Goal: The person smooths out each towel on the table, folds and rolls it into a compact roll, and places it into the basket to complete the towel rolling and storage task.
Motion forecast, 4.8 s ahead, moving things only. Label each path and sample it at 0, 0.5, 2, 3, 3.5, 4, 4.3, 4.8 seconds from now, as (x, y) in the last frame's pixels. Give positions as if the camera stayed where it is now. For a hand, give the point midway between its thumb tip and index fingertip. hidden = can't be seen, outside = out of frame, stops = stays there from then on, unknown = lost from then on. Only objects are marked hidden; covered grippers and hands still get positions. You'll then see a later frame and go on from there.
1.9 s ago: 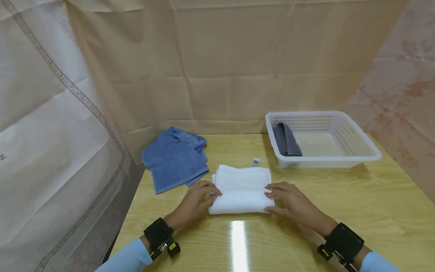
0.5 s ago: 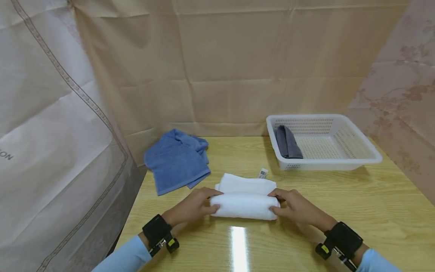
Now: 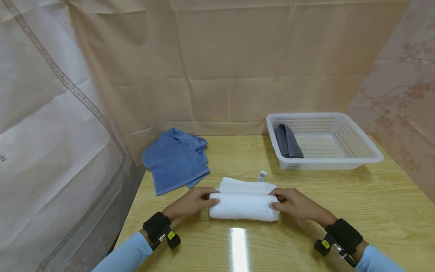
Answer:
left hand: (221, 200) (221, 199) (223, 199) (222, 203) (222, 202) (225, 198) (233, 203) (232, 201)
right hand: (269, 203) (268, 203) (265, 202) (267, 204) (267, 203) (264, 204) (263, 202) (255, 202)

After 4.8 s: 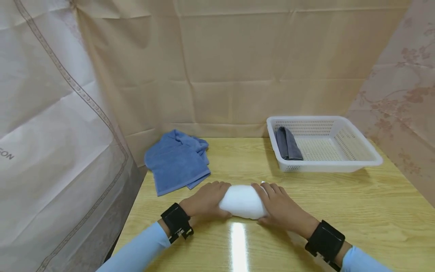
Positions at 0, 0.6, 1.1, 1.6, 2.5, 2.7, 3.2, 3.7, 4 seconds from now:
white towel: (243, 201) (245, 196) (242, 194) (245, 197) (240, 195) (242, 196) (240, 195) (249, 168) (266, 140)
left hand: (232, 202) (234, 196) (233, 195) (233, 195) (228, 195) (227, 196) (228, 196) (228, 174) (254, 170)
right hand: (255, 203) (257, 196) (256, 193) (256, 200) (251, 197) (251, 198) (252, 197) (265, 172) (280, 149)

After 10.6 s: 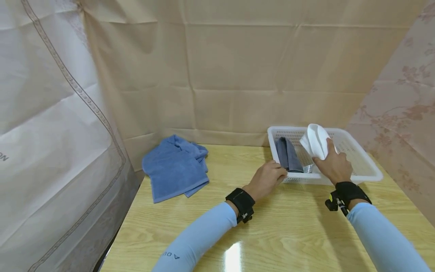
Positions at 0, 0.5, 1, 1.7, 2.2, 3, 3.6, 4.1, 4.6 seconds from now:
white towel: (315, 143) (315, 144) (314, 146) (312, 148) (310, 148) (308, 149) (304, 149) stops
right hand: (322, 148) (322, 150) (320, 151) (318, 153) (317, 153) (316, 154) (312, 155) (306, 155) (303, 153)

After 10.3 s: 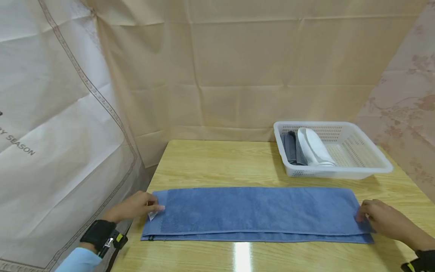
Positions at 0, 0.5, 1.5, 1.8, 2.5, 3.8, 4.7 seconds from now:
blue towel: (258, 214) (253, 214) (279, 207) (269, 218) (250, 209) (242, 213) (246, 202)
left hand: (159, 210) (164, 197) (224, 186) (216, 199) (197, 198) (205, 209) (237, 219)
right hand: (362, 218) (312, 205) (226, 194) (234, 180) (276, 172) (268, 205) (242, 175)

